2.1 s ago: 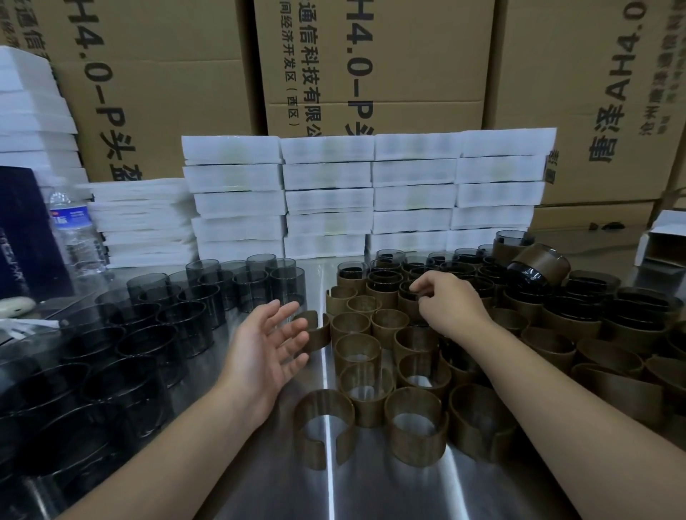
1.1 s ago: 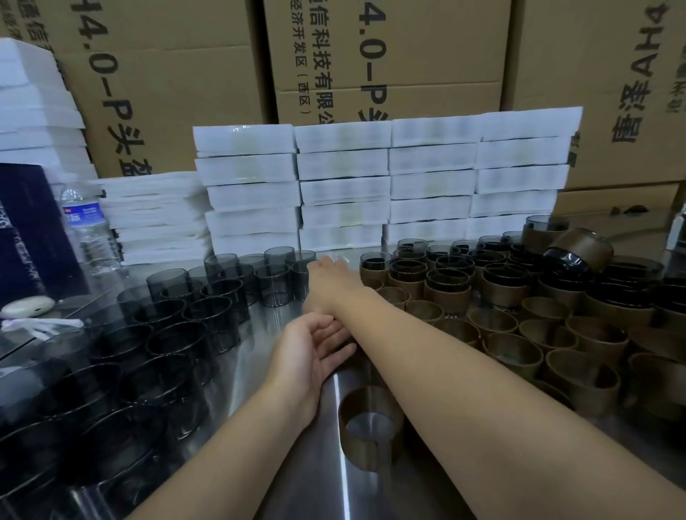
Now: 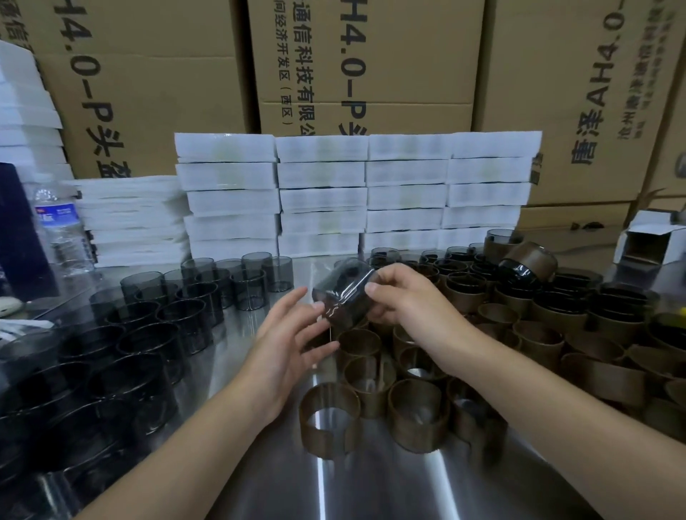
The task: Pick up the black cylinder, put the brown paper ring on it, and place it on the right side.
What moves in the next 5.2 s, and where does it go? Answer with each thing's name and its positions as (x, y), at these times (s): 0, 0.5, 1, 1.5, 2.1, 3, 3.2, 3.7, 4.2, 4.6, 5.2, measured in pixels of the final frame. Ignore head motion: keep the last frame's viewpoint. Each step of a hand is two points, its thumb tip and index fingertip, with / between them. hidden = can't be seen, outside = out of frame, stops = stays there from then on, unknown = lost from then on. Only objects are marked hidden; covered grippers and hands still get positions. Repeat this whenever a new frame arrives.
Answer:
smoky black cylinder: (345, 295) (318, 312) (309, 309) (327, 310) (336, 305) (337, 306) (338, 309) (347, 317) (352, 316) (346, 325) (342, 324)
brown paper ring: (496, 317) (463, 304) (420, 288) (365, 266) (343, 290) (344, 298) (346, 300) (348, 312) (353, 314) (349, 329) (346, 328)
left hand: (330, 312)/(315, 282) (317, 314)/(326, 297) (301, 297)/(322, 293) (314, 292)/(333, 292) (340, 306)/(342, 294) (332, 325)/(326, 282) (333, 329)/(324, 282) (337, 318)/(355, 304) (320, 288)/(353, 299) (308, 285)/(355, 307) (303, 286)/(347, 325)
right hand: (362, 283)/(363, 287) (401, 270)/(401, 260) (489, 302)/(495, 310) (366, 266)/(372, 281) (332, 326)/(333, 320) (354, 304)/(349, 279) (359, 303)/(356, 288) (359, 272)/(345, 299) (365, 270)/(352, 310) (359, 279)/(354, 313) (357, 281)/(343, 301)

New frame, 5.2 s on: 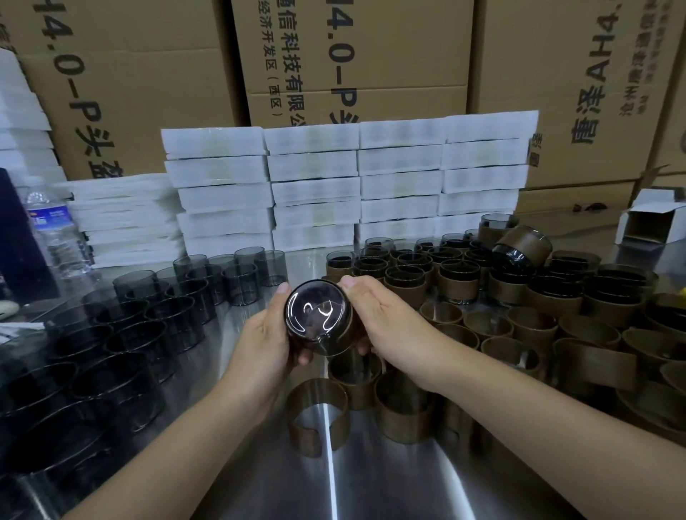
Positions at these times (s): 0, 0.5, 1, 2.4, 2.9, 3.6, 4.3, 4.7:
smoky black cylinder: (320, 316) (372, 283) (465, 266) hidden (438, 283) stops
brown paper ring: (325, 321) (383, 280) (464, 273) hidden (438, 292) stops
smoky black cylinder: (60, 448) (60, 448) (60, 448) (60, 448) (85, 453) (321, 279) (295, 297) (288, 305)
brown paper ring: (439, 315) (439, 315) (439, 315) (439, 315) (439, 315) (439, 315) (439, 315) (420, 295)
left hand: (286, 279)/(330, 317) (302, 292)/(320, 288) (307, 313)/(318, 312) (312, 321)/(325, 323) unknown
right hand: (339, 272)/(327, 292) (371, 254)/(370, 229) (458, 262)/(453, 241) (317, 276)/(297, 267) (130, 415)/(112, 406) (355, 264)/(341, 273) (325, 278)/(301, 297) (410, 277)/(424, 294)

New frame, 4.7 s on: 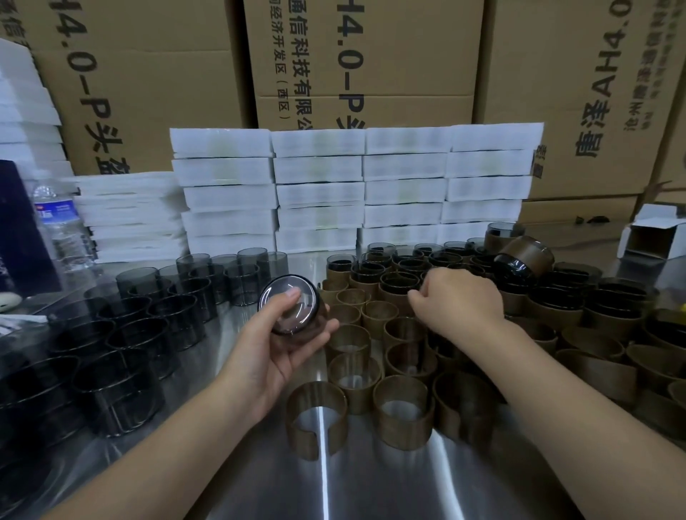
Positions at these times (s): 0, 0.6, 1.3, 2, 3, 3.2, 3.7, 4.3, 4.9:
smoky black cylinder: (292, 307) (293, 310) (305, 305) (303, 301) (310, 303) (313, 304) (315, 308) stops
brown paper ring: (422, 302) (390, 267) (313, 291) (304, 293) (310, 296) (314, 300) (316, 310) (315, 317) (315, 317)
left hand: (304, 296)/(316, 303) (305, 300)/(310, 299) (285, 271)/(333, 289) (308, 304)/(303, 281) (296, 284)/(320, 280) (284, 271)/(328, 282) (274, 274)/(325, 290) (274, 278)/(319, 297) (269, 277)/(320, 295)
right hand: (411, 283)/(425, 300) (396, 254)/(397, 266) (305, 321)/(332, 311) (302, 304)/(320, 268) (329, 269)/(318, 297) (332, 261)/(324, 295) (340, 265)/(334, 296) (336, 275)/(314, 300) (334, 275)/(320, 306)

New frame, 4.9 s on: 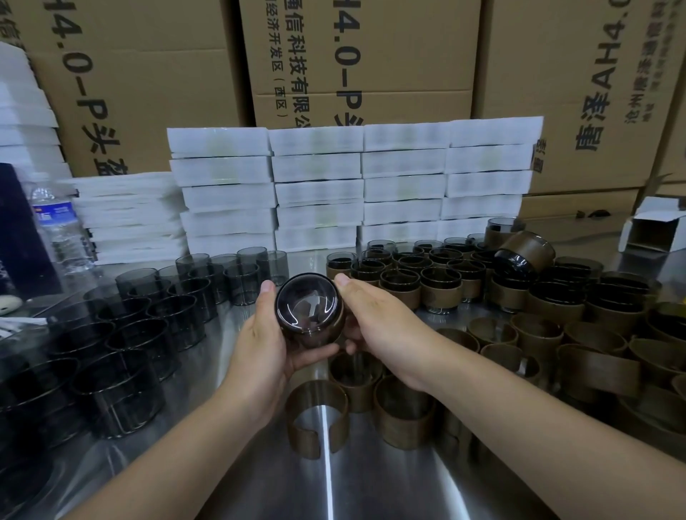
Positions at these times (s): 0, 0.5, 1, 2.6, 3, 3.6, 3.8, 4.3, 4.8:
smoky black cylinder: (310, 309) (393, 248) (482, 277) (481, 290) stops
brown paper ring: (314, 315) (398, 252) (479, 285) (481, 299) stops
smoky black cylinder: (118, 393) (118, 393) (118, 393) (118, 393) (120, 396) (292, 252) (349, 262) (302, 295) (268, 296)
left hand: (268, 276)/(319, 294) (285, 285)/(302, 285) (296, 310)/(312, 306) unknown
right hand: (334, 273)/(319, 304) (375, 250)/(383, 222) (468, 283)/(469, 269) (204, 315)/(188, 291) (133, 386)/(130, 370) (304, 244)/(305, 254) (371, 251)/(354, 258) (338, 276)/(337, 280) (297, 421)/(291, 396)

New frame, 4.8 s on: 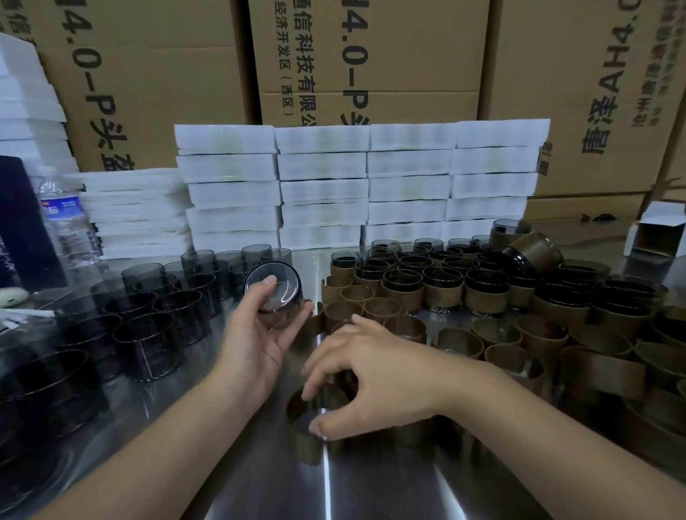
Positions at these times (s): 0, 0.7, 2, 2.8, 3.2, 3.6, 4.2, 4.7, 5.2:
smoky black cylinder: (274, 293) (286, 303) (314, 301) (322, 304) (324, 315) (322, 316) (321, 314) (423, 258) (448, 294)
brown paper ring: (317, 420) (340, 308) (316, 301) (323, 300) (326, 315) (324, 321) (325, 319) (429, 262) (447, 303)
left hand: (280, 279)/(284, 282) (292, 281)/(290, 285) (318, 313)/(312, 277) (314, 303)/(334, 291) (284, 269)/(345, 297) (289, 276)/(324, 303) (297, 278)/(329, 296) (303, 297)/(320, 301) (309, 311)/(322, 312)
right hand: (302, 416)/(296, 392) (337, 292)/(330, 282) (333, 303)/(335, 276) (341, 261)/(330, 296) (346, 270)/(326, 308) (343, 274)/(324, 307) (341, 272)/(320, 306) (404, 249)/(413, 228) (429, 292)/(437, 281)

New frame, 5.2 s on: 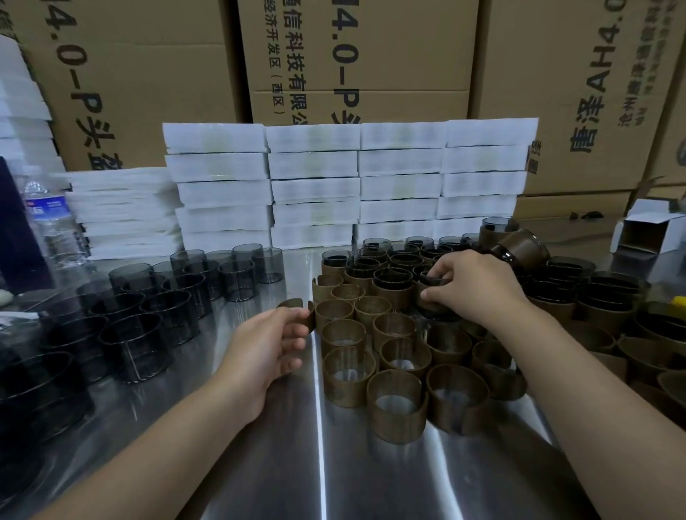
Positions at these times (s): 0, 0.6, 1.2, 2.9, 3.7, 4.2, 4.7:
smoky black cylinder: (436, 292) (423, 297) (422, 291) (427, 286) (427, 286) (427, 286) hidden
brown paper ring: (436, 300) (421, 305) (420, 300) (427, 295) (427, 295) (427, 295) hidden
smoky black cylinder: (134, 347) (134, 347) (134, 347) (252, 272) (264, 298) (266, 302) (286, 308)
brown paper ring: (327, 287) (327, 287) (327, 287) (327, 287) (327, 287) (318, 292) (358, 268)
left hand: (298, 310)/(311, 311) (300, 311)/(313, 314) (299, 313)/(312, 314) (301, 319)/(311, 328) (273, 282)/(286, 285) (277, 282)/(271, 287) (298, 290)/(297, 295)
right hand: (418, 290)/(426, 279) (409, 305)/(417, 298) (434, 298)/(424, 274) (263, 266)/(266, 271) (319, 269)/(319, 284) (319, 290)/(326, 282) (369, 240)/(361, 276)

